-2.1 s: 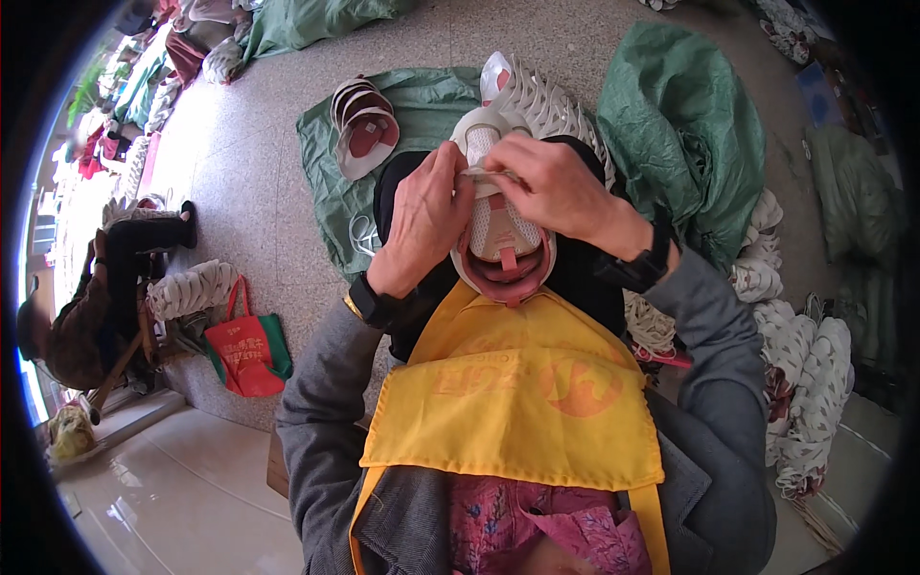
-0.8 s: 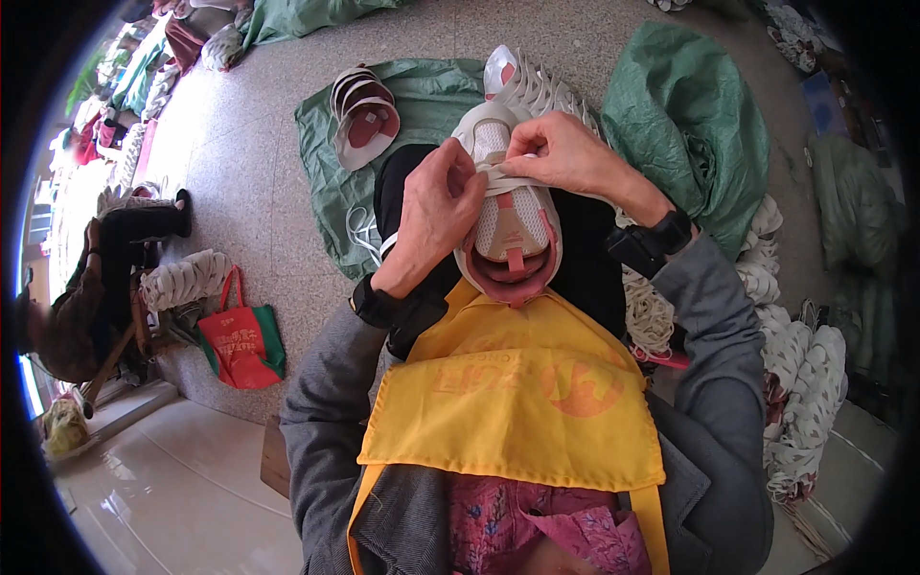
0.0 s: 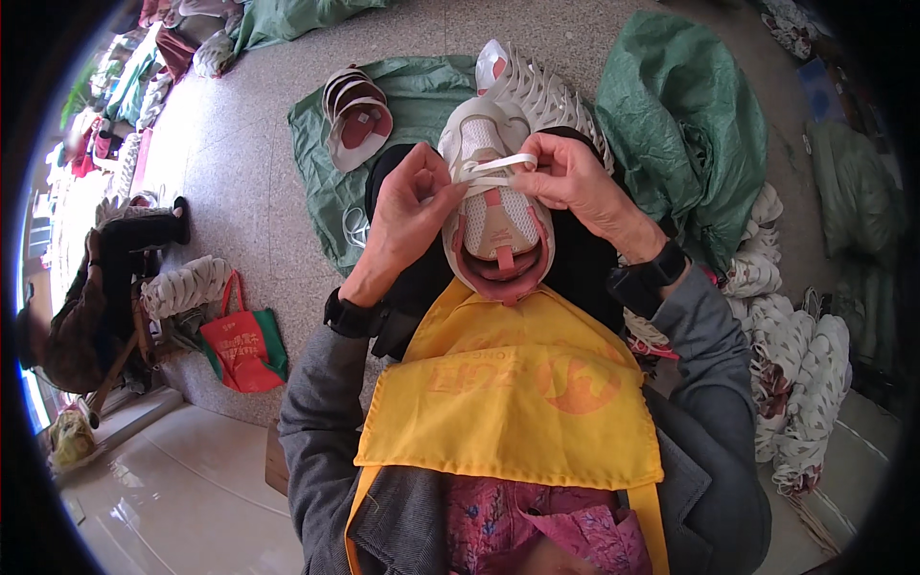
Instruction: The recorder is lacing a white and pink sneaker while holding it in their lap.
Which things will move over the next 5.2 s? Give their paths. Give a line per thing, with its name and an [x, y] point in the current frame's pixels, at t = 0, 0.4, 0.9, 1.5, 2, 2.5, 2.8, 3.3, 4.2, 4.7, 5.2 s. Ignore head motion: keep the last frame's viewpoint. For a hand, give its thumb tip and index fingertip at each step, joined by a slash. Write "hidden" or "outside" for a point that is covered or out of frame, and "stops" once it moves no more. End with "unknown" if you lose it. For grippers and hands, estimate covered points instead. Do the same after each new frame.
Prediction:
left hand: [465, 187]/[442, 183] [389, 197]/[366, 199] [405, 212]/[388, 215] [398, 218]/[383, 219] [375, 216]/[368, 215] [335, 243]/[328, 245] [280, 256]/[272, 261] [201, 277]/[200, 285] [196, 251]/[198, 251] [410, 240]/[401, 244] [424, 206]/[419, 210]
right hand: [517, 178]/[525, 169] [512, 193]/[510, 169] [537, 195]/[543, 182] [560, 186]/[565, 184] [606, 183]/[610, 178] [673, 210]/[674, 204] [701, 214]/[703, 211] [746, 223]/[744, 219] [732, 172]/[724, 166] [545, 178]/[539, 164] [532, 177]/[527, 168]

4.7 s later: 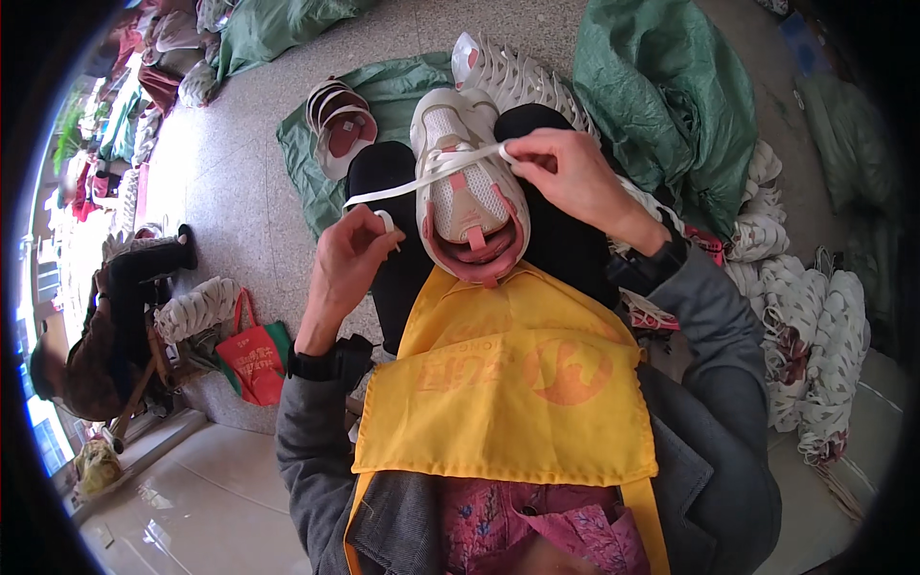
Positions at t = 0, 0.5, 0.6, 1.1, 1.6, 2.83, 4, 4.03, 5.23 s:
left hand: [392, 235]/[384, 240] [400, 200]/[396, 205] [400, 198]/[396, 203] [399, 186]/[398, 193] [419, 177]/[410, 186] [422, 187]/[412, 181] [440, 197]/[412, 182] [441, 199]/[414, 183] [431, 190]/[422, 182]
right hand: [516, 157]/[509, 144] [500, 157]/[494, 149] [497, 156]/[493, 148] [496, 160]/[495, 154] [506, 157]/[507, 154] [504, 160]/[505, 156] [509, 172]/[502, 154] [508, 171]/[500, 153] [452, 188]/[458, 178]

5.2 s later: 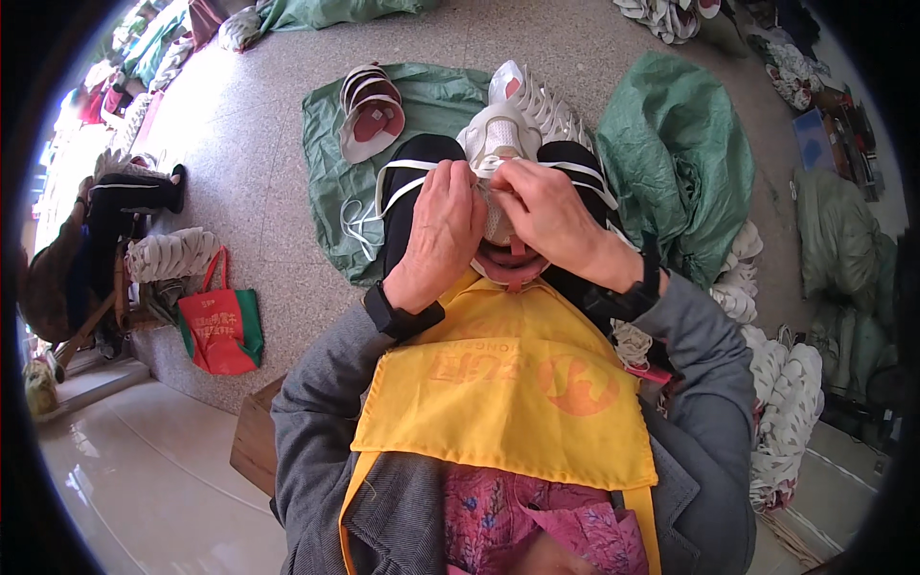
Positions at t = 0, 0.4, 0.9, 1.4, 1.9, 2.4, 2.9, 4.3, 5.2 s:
white shoelace: [490, 170] [482, 171] [490, 169] [512, 160] [514, 174] [506, 179] [508, 179] [512, 183] [504, 179]
left hand: [476, 190]/[471, 180] [475, 186]/[472, 176] [476, 185]/[473, 178] [512, 196]/[509, 187] [482, 186]/[474, 186] [297, 233]/[295, 247] [455, 174]/[441, 178] [485, 194]/[476, 182] [488, 197]/[474, 197]
right hand: [499, 193]/[506, 187] [493, 182]/[497, 176] [503, 185]/[510, 179] [525, 143]/[528, 159] [560, 173]/[564, 192] [711, 232]/[712, 242] [696, 229]/[695, 237] [754, 244]/[750, 244] [524, 167]/[528, 162]

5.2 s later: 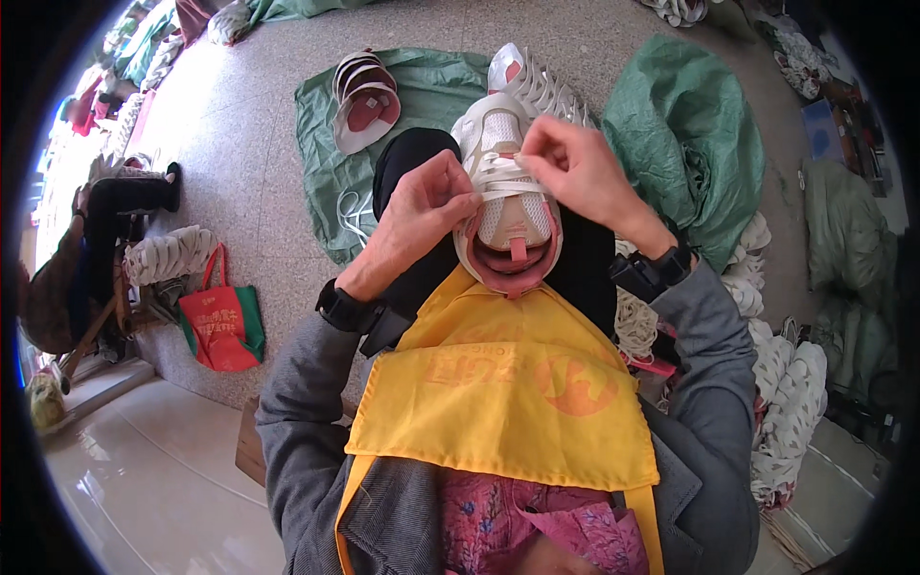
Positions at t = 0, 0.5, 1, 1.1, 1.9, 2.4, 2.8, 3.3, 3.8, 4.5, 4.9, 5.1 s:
white shoelace: [502, 177] [503, 179] [497, 183] [499, 183] [506, 177] [506, 177] [503, 176] [495, 176] [498, 187] [523, 171] [520, 186] [521, 179]
left hand: [484, 196]/[469, 197] [439, 199]/[421, 186] [336, 235]/[317, 235] [324, 232]/[303, 229] [444, 205]/[425, 212] [446, 204]/[423, 213] [443, 207]/[421, 216] [441, 214]/[421, 221] [448, 210]/[429, 216] [432, 185]/[420, 200] [472, 196]/[458, 208] [489, 198]/[474, 207]
right hand: [523, 162]/[528, 157] [546, 174]/[539, 158] [541, 190]/[544, 177] [548, 197]/[551, 189] [561, 154]/[560, 145] [560, 147]/[562, 137] [546, 120]/[547, 108] [501, 100]/[486, 87] [474, 150]/[464, 150] [582, 148]/[603, 180] [670, 156]/[676, 201] [629, 163]/[627, 170]

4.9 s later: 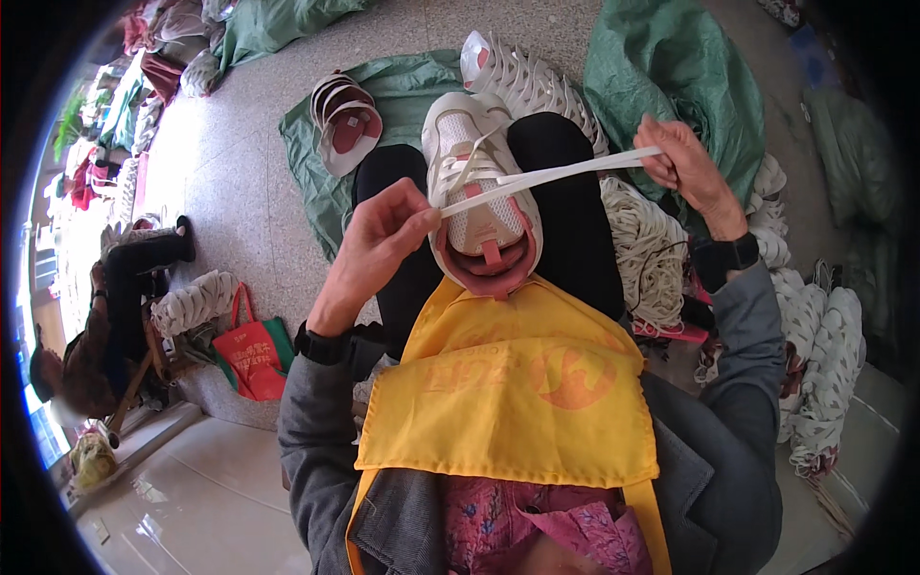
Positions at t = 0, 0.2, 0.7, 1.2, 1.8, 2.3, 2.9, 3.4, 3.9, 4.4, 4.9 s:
white shoelace: [489, 184] [490, 176] [468, 170] [469, 169] [470, 166] [471, 165] [473, 164] [468, 167] [459, 183] [453, 186] [462, 176]
left hand: [438, 206]/[428, 220] [457, 204]/[446, 216] [462, 213]/[452, 213] [461, 213]/[452, 210] [465, 211]/[454, 209] [464, 210]/[452, 204] [460, 202]/[453, 188] [439, 190]/[433, 184] [262, 284]/[258, 289] [266, 292]/[260, 290] [435, 208]/[426, 204]
right hand: [648, 115]/[666, 162] [605, 131]/[606, 139] [497, 189]/[500, 179] [508, 177]/[517, 177] [509, 183]/[513, 181] [504, 183]/[507, 182] [491, 184]/[489, 185] [503, 170]/[507, 165] [485, 154]/[484, 150] [478, 164]/[480, 150] [491, 169]/[499, 163]

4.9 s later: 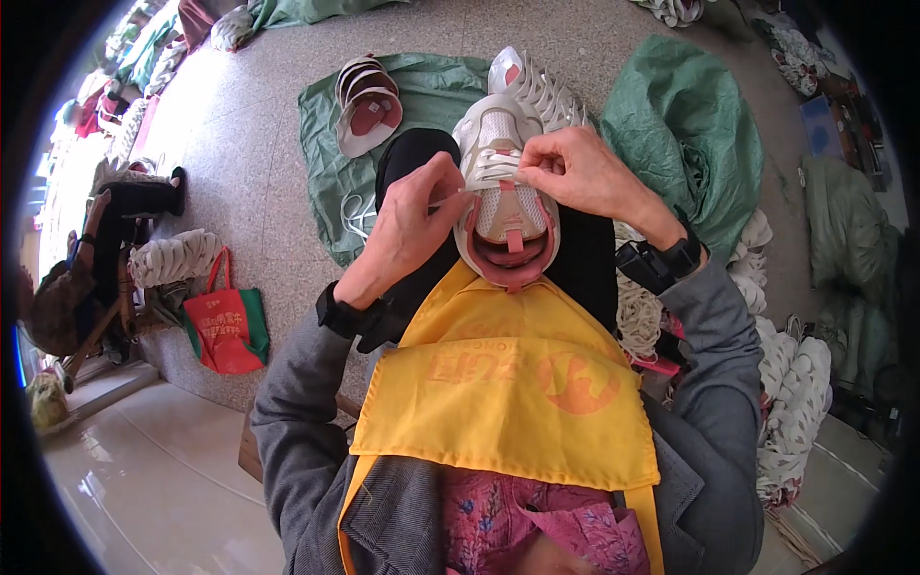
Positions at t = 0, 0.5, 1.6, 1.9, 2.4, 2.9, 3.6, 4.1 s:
white shoelace: [494, 171] [496, 170] [509, 180] [519, 178] [520, 171] [504, 167] stops
left hand: [464, 195]/[456, 190] [465, 191]/[457, 182] [482, 194]/[479, 173] [487, 181]/[493, 165] [507, 160]/[505, 149] [496, 142]/[490, 138] [447, 140]/[442, 134] [385, 128]/[384, 130]
right hand: [523, 171]/[528, 167] [527, 169]/[536, 168] [565, 215]/[575, 209] [566, 210]/[574, 201] [560, 199]/[565, 191] [521, 164]/[507, 181] [541, 156]/[542, 158] [643, 193]/[639, 193]

